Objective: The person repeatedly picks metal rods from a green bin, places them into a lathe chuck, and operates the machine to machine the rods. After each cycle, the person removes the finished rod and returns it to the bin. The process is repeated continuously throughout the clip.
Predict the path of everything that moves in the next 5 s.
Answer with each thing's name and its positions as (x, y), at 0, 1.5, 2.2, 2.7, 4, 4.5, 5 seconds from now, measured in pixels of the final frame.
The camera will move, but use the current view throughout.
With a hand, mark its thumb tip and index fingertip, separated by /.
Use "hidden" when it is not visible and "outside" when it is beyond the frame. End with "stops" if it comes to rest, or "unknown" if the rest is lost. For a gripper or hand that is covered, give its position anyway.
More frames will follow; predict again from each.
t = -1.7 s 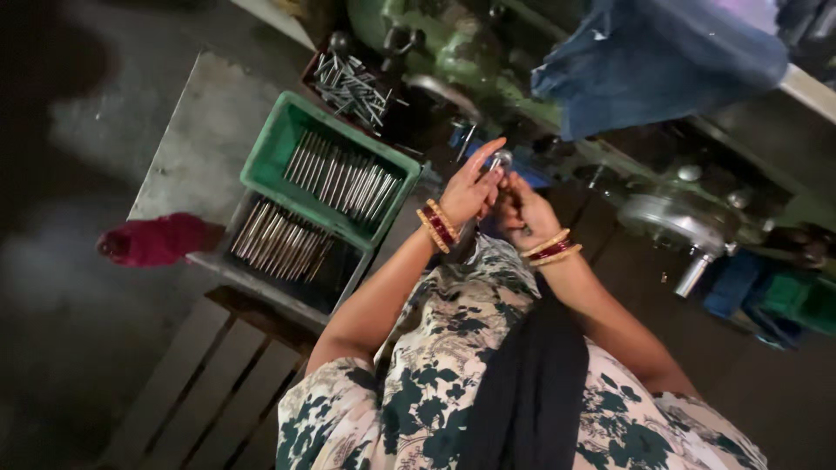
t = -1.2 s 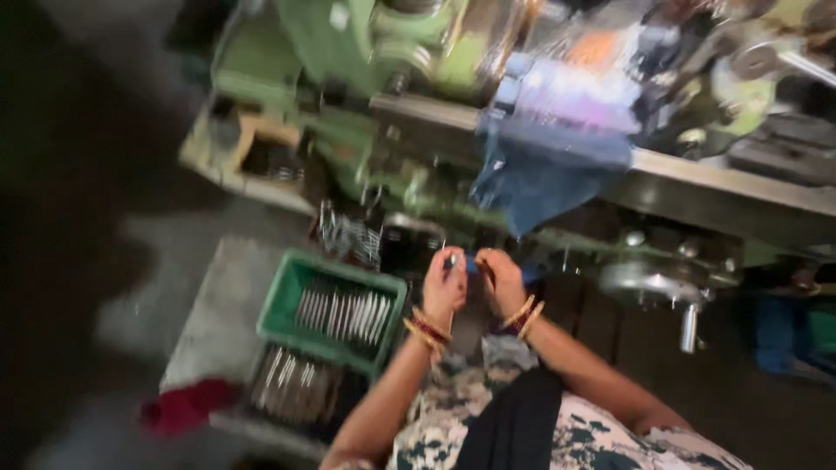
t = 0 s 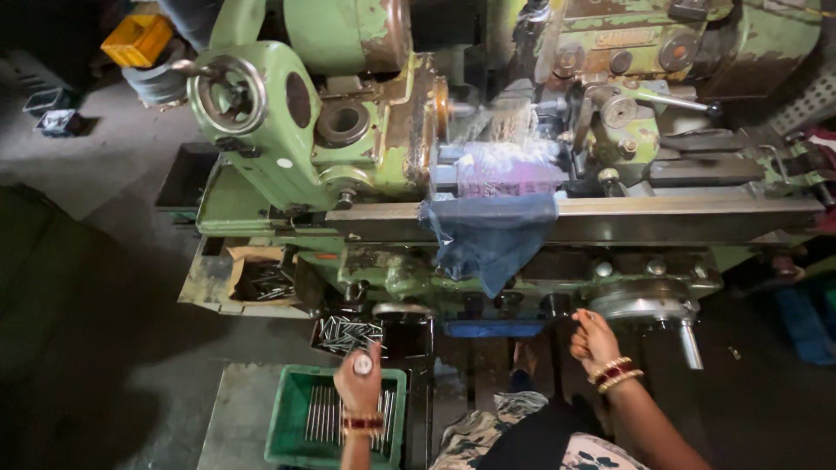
steel rod: hidden (532, 137) (532, 137) (533, 131) (527, 134) (509, 132) (507, 130)
steel rod: hidden (520, 107) (519, 119) (519, 118) (513, 118) (508, 144) (509, 143)
ring-shaped metal lathe dog: (362, 364) (508, 102) (505, 117) (504, 113) (502, 113) (483, 123) (480, 126)
ring-shaped metal lathe dog: hidden (487, 104) (487, 104) (487, 104) (487, 104) (479, 125) (476, 129)
tailstock lever with black knob: (670, 101) (660, 84) (658, 106) (660, 107) (659, 108) (657, 106) (657, 113)
left hand: (378, 343)/(367, 366) (524, 105)/(523, 107) (513, 114)/(513, 122) (512, 109)/(511, 116) (510, 111)/(513, 119) (490, 112)/(492, 124) (480, 117)/(489, 125)
right hand: (581, 308)/(576, 316) (698, 75)/(696, 69) (693, 116)/(692, 115) (693, 116)/(691, 117) (694, 119)/(692, 119) stops

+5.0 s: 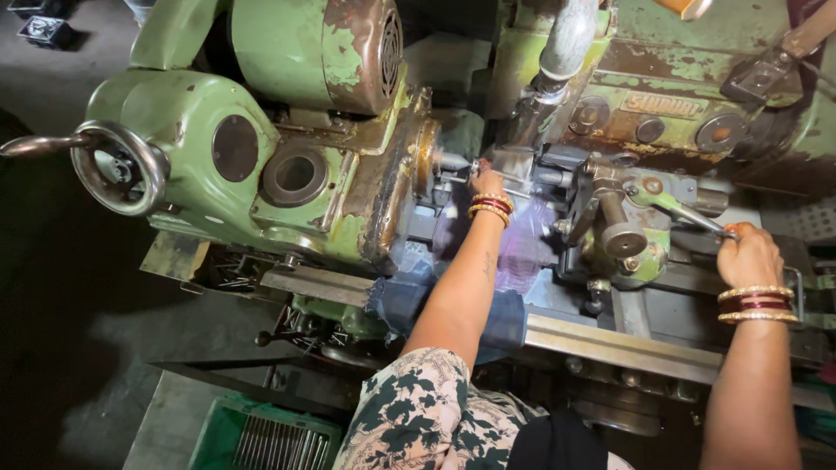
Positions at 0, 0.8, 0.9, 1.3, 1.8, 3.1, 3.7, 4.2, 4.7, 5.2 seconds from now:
steel rod: (507, 191) (432, 225) (418, 232) (348, 264) (344, 443) (282, 433) hidden hidden hidden hidden
steel rod: hidden hidden hidden hidden hidden hidden hidden outside (154, 443) (376, 441)
ring-shaped metal lathe dog: (464, 180) (396, 231) (383, 240) (315, 291) (336, 468) (399, 417) (457, 426) (443, 409) (413, 443) (346, 459)
left hand: (479, 154)/(489, 163) (528, 188)/(522, 190) (544, 205)/(537, 202) (335, 288)/(330, 269) (366, 437)/(351, 425) (288, 434)/(291, 427) outside outside (183, 434)/(180, 428) (381, 445)/(381, 404)
right hand: (729, 235)/(729, 229) (822, 340)/(832, 321) (783, 366)/(793, 352) (671, 427)/(685, 421) (395, 416)/(388, 424) (473, 389)/(475, 393) (523, 406)/(526, 405) (513, 395)/(514, 397) (477, 412)/(479, 414) (410, 429)/(403, 435)

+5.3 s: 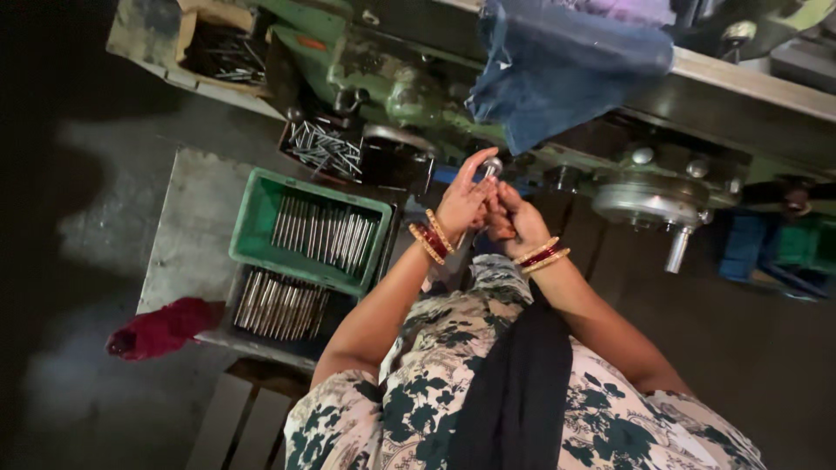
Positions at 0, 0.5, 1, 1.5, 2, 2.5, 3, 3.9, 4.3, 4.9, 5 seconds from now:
steel rod: (478, 200) (467, 185) (446, 194) (367, 235) (374, 221) (420, 206) outside outside stops
ring-shaped metal lathe dog: (491, 167) (473, 175) (485, 215) (366, 231) (372, 217) (417, 205) outside outside stops
left hand: (491, 178)/(492, 151) (494, 196)/(492, 176) (519, 211)/(498, 213) (387, 210)/(380, 232) (395, 197)/(384, 220) (446, 187)/(429, 208) outside outside stops
right hand: (505, 186)/(497, 192) (504, 175)/(497, 185) (495, 205)/(496, 237) (637, 210)/(633, 214) (622, 195)/(615, 199) (583, 197)/(579, 202) outside outside stops

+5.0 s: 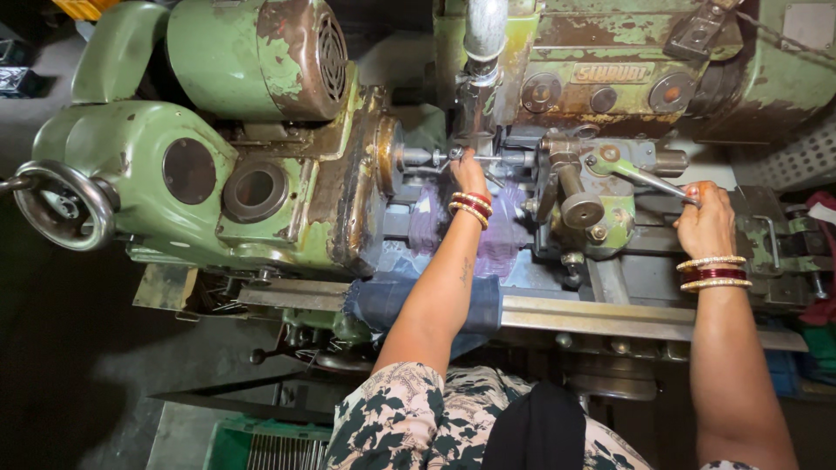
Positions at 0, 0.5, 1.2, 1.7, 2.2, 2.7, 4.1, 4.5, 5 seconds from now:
steel rod: (481, 158) (478, 157) (468, 177) (471, 178) (467, 172) hidden (333, 438) (264, 455) (282, 425)
steel rod: (490, 180) (487, 185) (465, 161) (469, 162) (468, 155) (466, 157) hidden hidden hidden
ring-shaped metal lathe dog: (436, 158) (436, 158) (425, 169) (430, 172) (426, 170) hidden (322, 436) (433, 388) (445, 392)
ring-shaped metal lathe dog: (456, 154) (457, 152) (436, 153) (439, 156) (434, 154) (434, 158) hidden hidden hidden
left hand: (469, 149)/(470, 149) (466, 146)/(470, 158) (441, 145)/(449, 153) (441, 146)/(448, 153) (437, 143)/(446, 145) (511, 191)/(501, 186) (339, 441)/(327, 422) (265, 464)/(261, 450) (274, 438)/(278, 440)
right hand: (693, 192)/(687, 192) (688, 197)/(684, 193) (681, 194)/(681, 190) (681, 198)/(680, 196) (691, 203)/(692, 183) (745, 340)/(748, 339) (358, 425)/(359, 424) (452, 390)/(457, 393) (469, 397)/(471, 403)

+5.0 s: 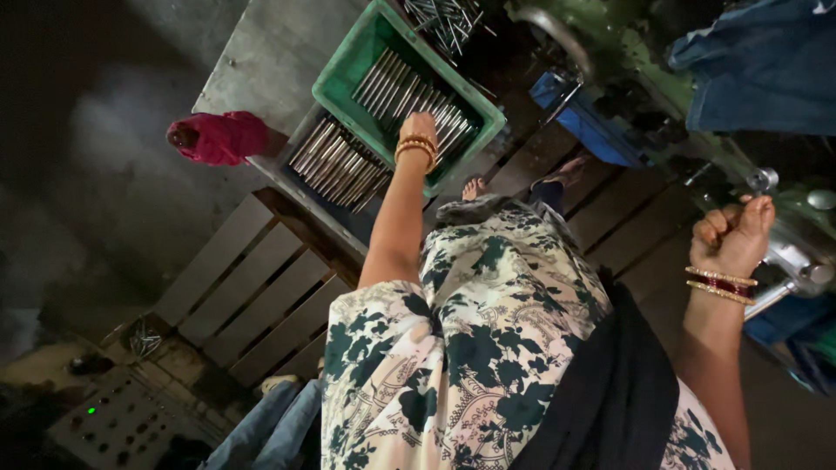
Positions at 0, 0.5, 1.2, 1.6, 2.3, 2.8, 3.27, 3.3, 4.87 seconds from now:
steel rod: hidden hidden hidden hidden (329, 115) (580, 140) (624, 129) (618, 137) outside
ring-shaped metal lathe dog: (763, 180) (756, 210) (779, 211) (745, 193) (751, 152) (594, 122) (632, 119) (627, 128) outside
left hand: (425, 129)/(424, 134) (436, 105)/(435, 105) (392, 88)/(395, 82) (370, 169)/(372, 172) (350, 111)/(357, 111) (603, 132)/(608, 98) (639, 152)/(650, 130) (629, 163)/(651, 144) outside
right hand: (764, 201)/(748, 209) (764, 227)/(749, 235) (787, 222)/(769, 229) (771, 198)/(748, 207) (755, 164)/(732, 178) (611, 138)/(598, 149) (658, 133)/(640, 146) (650, 140)/(633, 154) outside

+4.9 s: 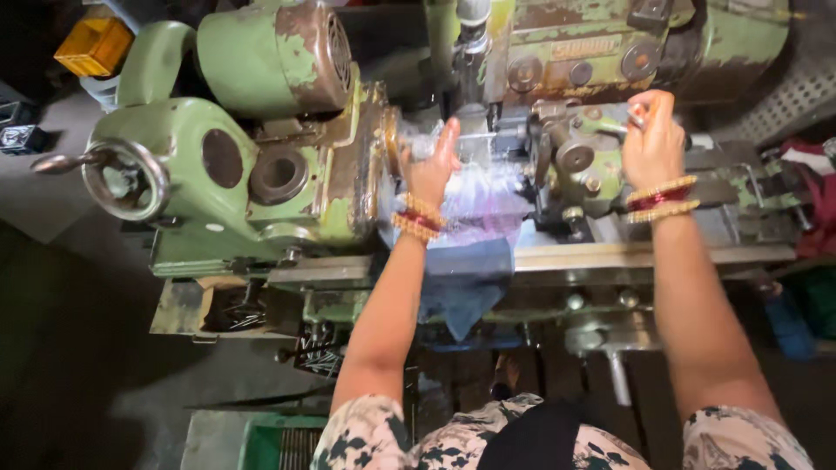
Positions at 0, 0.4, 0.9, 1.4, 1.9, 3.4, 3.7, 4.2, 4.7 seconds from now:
steel rod: (468, 136) (476, 147) (478, 156) (477, 156) (476, 155) (471, 185) (471, 183) (473, 184) (470, 175)
steel rod: (441, 159) (500, 180) (488, 173) (489, 171) (487, 170) (466, 168) (467, 166) (467, 168) (468, 157)
ring-shaped metal lathe dog: (421, 144) (466, 148) (456, 150) (457, 148) (455, 148) (438, 158) stops
tailstock lever with black knob: (617, 128) (630, 144) (625, 155) (628, 157) (627, 155) (629, 157) (630, 157) (631, 161) (626, 152)
left hand: (448, 148)/(451, 164) (473, 147)/(478, 155) (464, 148)/(466, 154) (465, 148)/(465, 152) (464, 149)/(466, 153) (444, 154)/(452, 165) (444, 154)/(453, 165) (444, 155)/(454, 161) (438, 152)/(449, 157)
right hand: (635, 123)/(635, 115) (666, 146)/(666, 140) (660, 158)/(659, 152) (661, 162)/(659, 156) (659, 163)/(658, 157) (660, 162)/(659, 160) (660, 161)/(660, 160) (663, 164)/(663, 163) (651, 164)/(650, 156)

